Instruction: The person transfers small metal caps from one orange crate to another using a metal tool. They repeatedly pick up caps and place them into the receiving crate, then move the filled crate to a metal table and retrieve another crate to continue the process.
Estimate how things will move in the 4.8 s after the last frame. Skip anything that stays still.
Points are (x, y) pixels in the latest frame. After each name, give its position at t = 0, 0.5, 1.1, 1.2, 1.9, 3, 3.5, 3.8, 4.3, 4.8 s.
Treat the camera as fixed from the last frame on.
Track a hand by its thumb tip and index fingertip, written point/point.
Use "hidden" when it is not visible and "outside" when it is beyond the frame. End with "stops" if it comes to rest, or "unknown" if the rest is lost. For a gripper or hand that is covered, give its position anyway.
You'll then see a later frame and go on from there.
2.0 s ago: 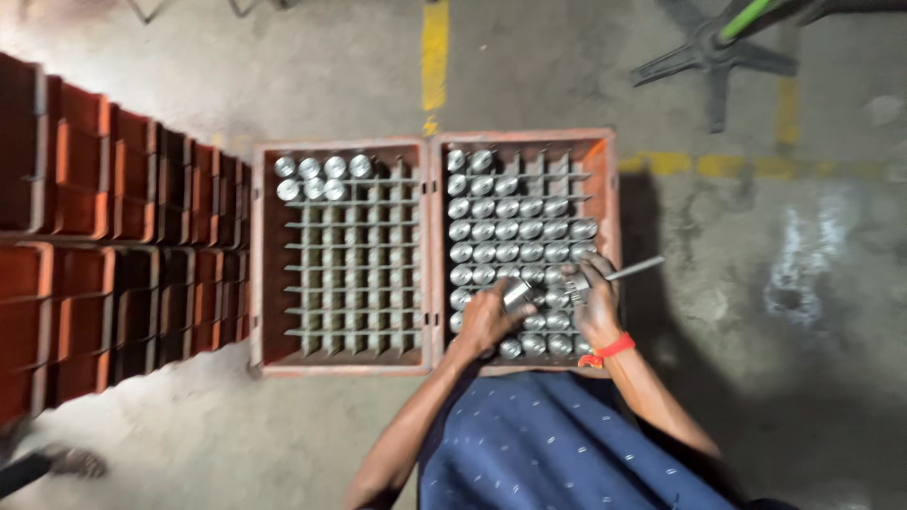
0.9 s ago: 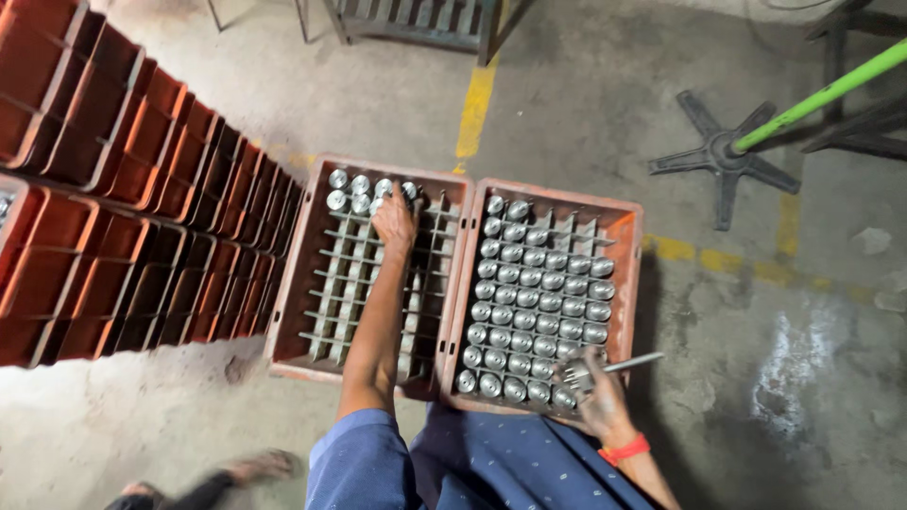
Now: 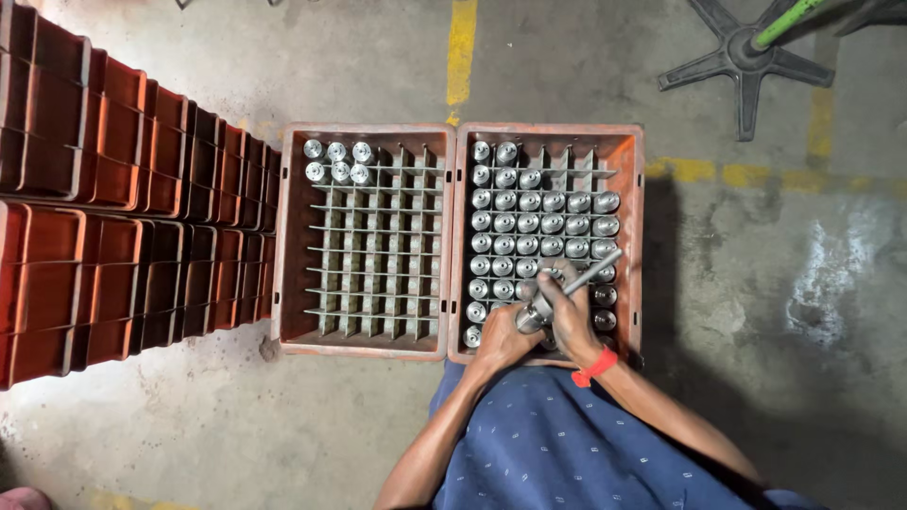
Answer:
metal gauge tool with rod handle: (574, 286) (589, 289) (627, 277) (621, 284) (607, 306) (575, 275) (637, 275) (632, 292) (617, 311) (576, 274)
cylindrical metal cap: (533, 317) (552, 318) (528, 161) (531, 154) stops
cylindrical metal cap: (361, 152) (361, 152) (361, 152) (361, 152) (360, 149) (543, 306) (549, 177) stops
cylindrical metal cap: (360, 174) (360, 174) (360, 174) (360, 174) (360, 174) (360, 174) (360, 174) (360, 174) (350, 185) (521, 304)
left hand: (540, 336)/(533, 316) (560, 344)/(552, 326) (512, 187)/(528, 149) (503, 191)/(511, 158) (375, 160)/(340, 133) (556, 332)/(536, 309) (540, 195)/(556, 167) (422, 202)/(417, 175) (368, 187)/(341, 178) (530, 316)/(519, 298)
right hand: (538, 278)/(538, 270) (556, 284)/(553, 273) (605, 261)/(606, 254) (598, 270)/(597, 261) (585, 295)/(582, 286) (549, 272)/(545, 262) (614, 258)/(615, 253) (609, 276)/(607, 266) (595, 293)/(592, 284) (545, 266)/(543, 256)

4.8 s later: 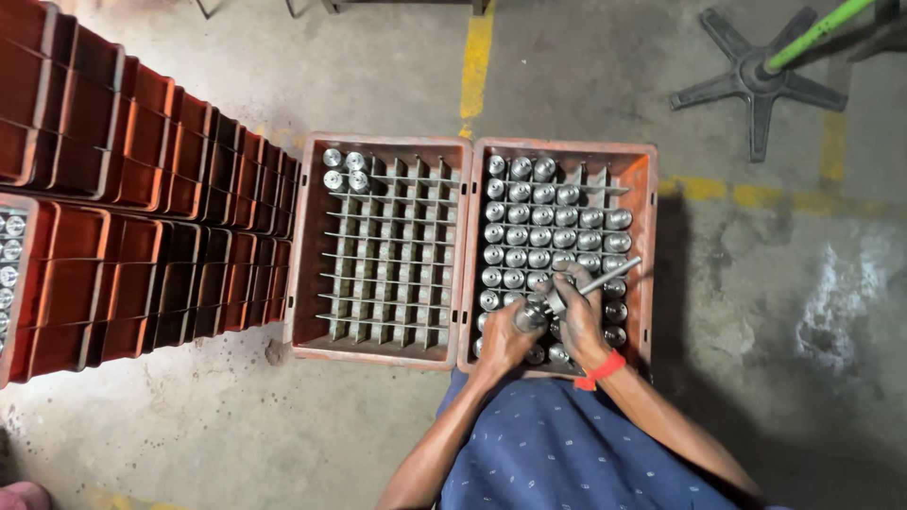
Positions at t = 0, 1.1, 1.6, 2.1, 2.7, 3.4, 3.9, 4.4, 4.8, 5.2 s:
metal gauge tool with rod handle: (587, 289) (626, 301) (619, 314) (584, 303) (578, 300) (633, 304) (628, 316) (600, 310) (578, 296) (604, 293)
cylindrical metal cap: (530, 317) (570, 171) stops
cylindrical metal cap: (359, 181) (359, 181) (360, 183) (459, 277) (542, 334) (592, 196) stops
cylindrical metal cap: (333, 180) (333, 180) (333, 180) (333, 180) (333, 180) (333, 180) (337, 180) (391, 250) (533, 330) (539, 322)
left hand: (539, 329)/(528, 311) (525, 204)/(527, 185) (377, 179)/(346, 169) (487, 277)/(475, 286) (552, 355)/(539, 329) (563, 217)/(574, 191) (350, 177)/(317, 168) (417, 242)/(404, 240) (537, 346)/(532, 325) (558, 343)/(547, 311)
right hand: (555, 280)/(554, 271) (605, 286)/(604, 276) (596, 300)/(594, 293) (555, 297)/(551, 290) (549, 294)/(546, 286) (611, 286)/(611, 277) (607, 301)/(605, 293) (573, 302)/(570, 291) (546, 290)/(544, 283) (579, 282)/(577, 274)

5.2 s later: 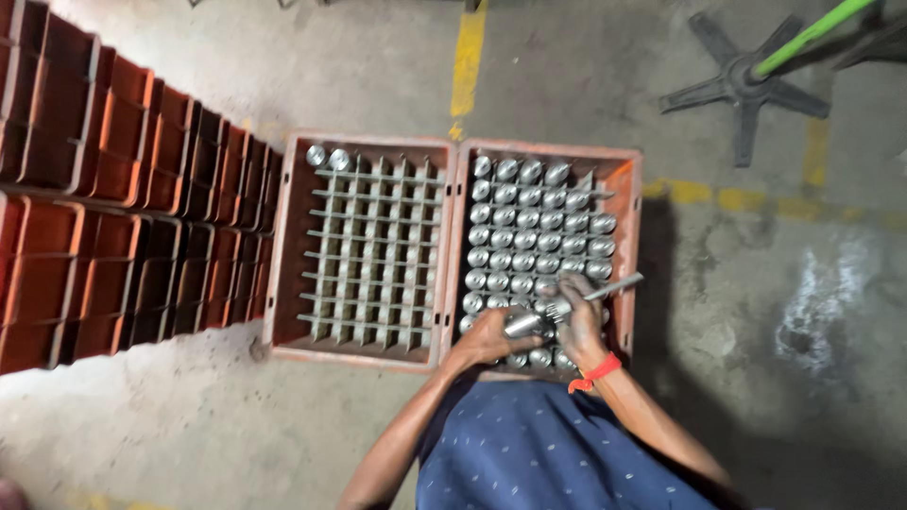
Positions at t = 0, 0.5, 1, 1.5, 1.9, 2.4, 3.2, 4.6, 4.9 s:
metal gauge tool with rod handle: (588, 296) (613, 309) (610, 330) (612, 343) (576, 310) (558, 308) (649, 299) (586, 311) (578, 293)
cylindrical metal cap: (523, 324) (577, 178) stops
cylindrical metal cap: (339, 159) (339, 159) (339, 159) (344, 161) (462, 282) (521, 337) (589, 203) (605, 202) (605, 202)
cylindrical metal cap: (316, 156) (316, 156) (316, 156) (316, 156) (316, 156) (316, 156) (316, 156) (410, 262) (517, 328)
left hand: (542, 345)/(531, 313) (557, 201)/(579, 166) (368, 179)/(324, 156) (355, 163)/(328, 154) (485, 282)/(475, 280) (527, 357)/(522, 336) (592, 215)/(596, 181) (435, 254)/(428, 241) (523, 343)/(520, 320)
right hand: (563, 285)/(562, 277) (594, 289)/(594, 283) (588, 311)/(584, 303) (592, 326)/(588, 317) (549, 300)/(546, 287) (524, 302)/(519, 295) (631, 275)/(631, 266) (559, 300)/(556, 292) (545, 283)/(543, 273)

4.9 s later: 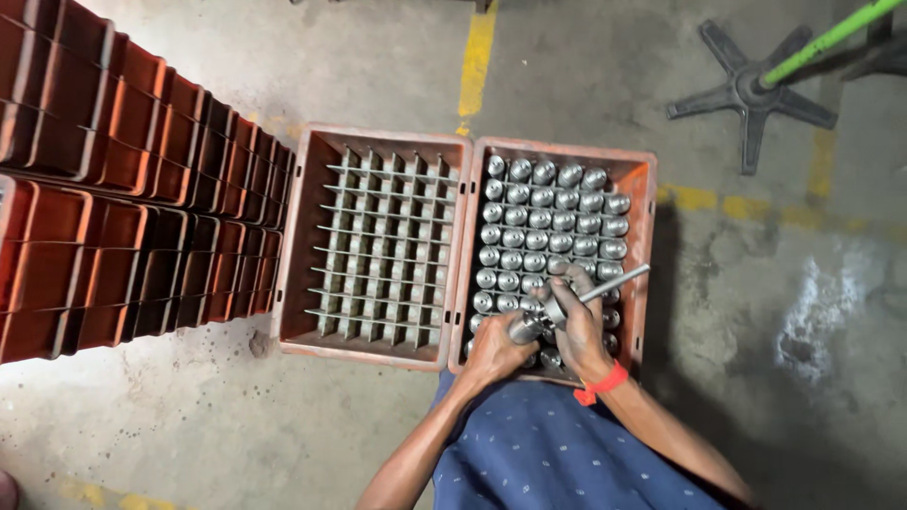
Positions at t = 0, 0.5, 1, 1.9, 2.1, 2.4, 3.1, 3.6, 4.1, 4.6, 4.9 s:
metal gauge tool with rod handle: (588, 295) (601, 301) (624, 324) (573, 416) (550, 406) (540, 380) (735, 333) (718, 313) (703, 347) (741, 306) (758, 287)
orange crate with dividers: (553, 262) (553, 262) (553, 262) (553, 262) (552, 257) (548, 252) (607, 315) (605, 325) (592, 337) (657, 376) (740, 345)
cylindrical metal cap: (526, 329) (533, 329) (616, 185) (620, 180) (620, 180) (620, 180) (620, 180) (620, 180) (620, 180) hidden hidden
left hand: (531, 344)/(528, 320) (550, 351)/(545, 327) (600, 209)/(627, 163) (500, 390)/(505, 362) (485, 391)/(496, 361) (478, 356)/(485, 341) (639, 371)/(615, 345) (498, 296)/(472, 304) (478, 326)/(474, 337) (551, 442)/(515, 451) (668, 366)/(644, 365)
right hand: (555, 284)/(553, 274) (574, 289)/(575, 280) (604, 304)/(605, 295) (552, 397)/(536, 408) (547, 382)/(528, 381) (517, 348)/(510, 353) (702, 329)/(701, 331) (699, 323)/(714, 308) (692, 363)/(694, 356) (750, 360)/(748, 353) (810, 341)/(816, 339)

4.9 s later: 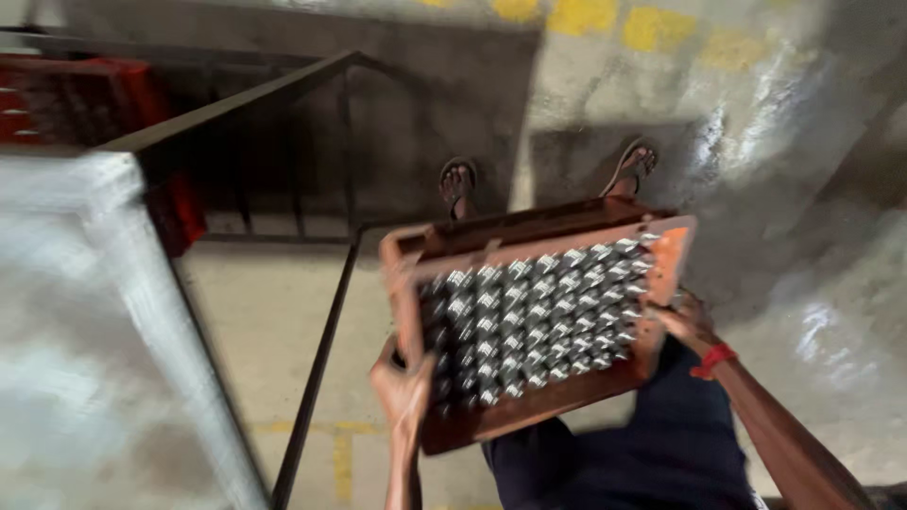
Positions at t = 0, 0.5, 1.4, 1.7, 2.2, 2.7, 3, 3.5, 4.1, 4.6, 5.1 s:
metal gauge tool with rod handle: (588, 230) (654, 158) (631, 250) (588, 366) (585, 409) outside (339, 446) (342, 436) (312, 451) (294, 468) (367, 455)
orange crate with dividers: (531, 323) (567, 133) (570, 111) stops
metal table: (85, 340) (85, 340) (85, 340) (85, 340) (85, 340) (85, 340) (85, 340) (27, 303) outside outside outside
left hand: (427, 362)/(408, 347) (503, 116)/(483, 116) (565, 243)/(541, 226) (503, 358)/(490, 339) (357, 495)/(366, 478) outside (91, 490)/(137, 437) outside/(17, 399) outside/(41, 391) outside/(21, 388) outside
right hand: (629, 300)/(643, 287) (616, 141)/(626, 139) (600, 237)/(613, 246) (554, 354)/(559, 342) (552, 401)/(561, 411) outside/(361, 509) (265, 452)/(307, 393) (279, 420)/(344, 416) (252, 436)/(313, 423) (223, 461)/(278, 410) (318, 432)/(321, 402)

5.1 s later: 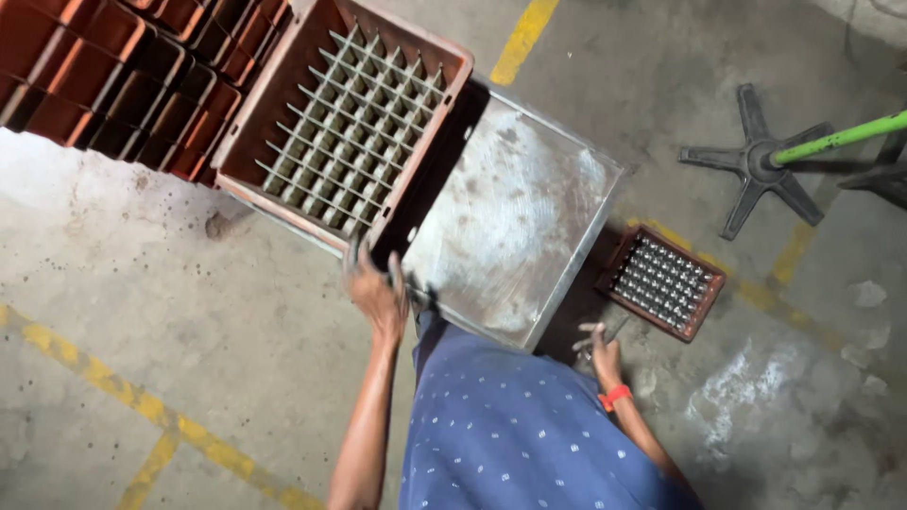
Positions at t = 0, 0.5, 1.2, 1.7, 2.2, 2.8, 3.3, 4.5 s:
metal gauge tool with rod handle: (602, 344) (588, 320) (571, 302) (462, 317) (312, 278) (245, 216) (156, 134) (260, 199)
orange crate with dividers: (344, 120) (420, 169) (494, 209) (561, 203) stops
orange crate with dividers: outside outside outside outside outside outside outside (58, 59)
left hand: (391, 251)/(358, 236) (467, 271)/(455, 248) (547, 335)/(532, 296) (282, 350)/(318, 339) (222, 260)/(264, 236) (147, 192)/(161, 188) (29, 129)/(25, 141) (2, 42)/(12, 51)
right hand: (597, 306)/(574, 313) (571, 293)/(554, 290) (563, 277)/(558, 298) (449, 305)/(448, 307) (302, 285)/(309, 274) (234, 197)/(241, 219) (150, 97)/(163, 118) (223, 208)/(237, 205)

